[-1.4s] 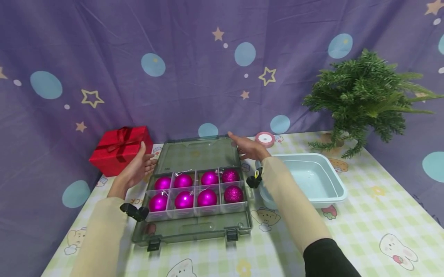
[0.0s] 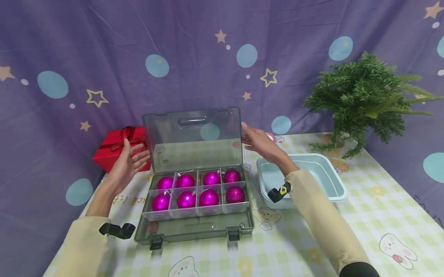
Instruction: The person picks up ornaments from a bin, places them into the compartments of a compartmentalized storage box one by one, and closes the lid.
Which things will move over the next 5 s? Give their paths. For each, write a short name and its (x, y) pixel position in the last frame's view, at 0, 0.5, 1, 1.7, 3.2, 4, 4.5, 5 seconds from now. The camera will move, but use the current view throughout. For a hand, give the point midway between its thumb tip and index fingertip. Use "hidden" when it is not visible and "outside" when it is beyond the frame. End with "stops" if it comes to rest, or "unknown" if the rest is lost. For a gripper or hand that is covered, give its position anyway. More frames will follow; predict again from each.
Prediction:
translucent gray storage box with hinged lid: (196, 143) (193, 152) (192, 178) (194, 200) stops
left hand: (131, 141) (121, 152) (120, 185) (137, 210) (139, 217) (140, 219) (141, 224) (141, 219)
right hand: (237, 127) (238, 139) (245, 169) (239, 200) (240, 209) (237, 213) (235, 218) (236, 213)

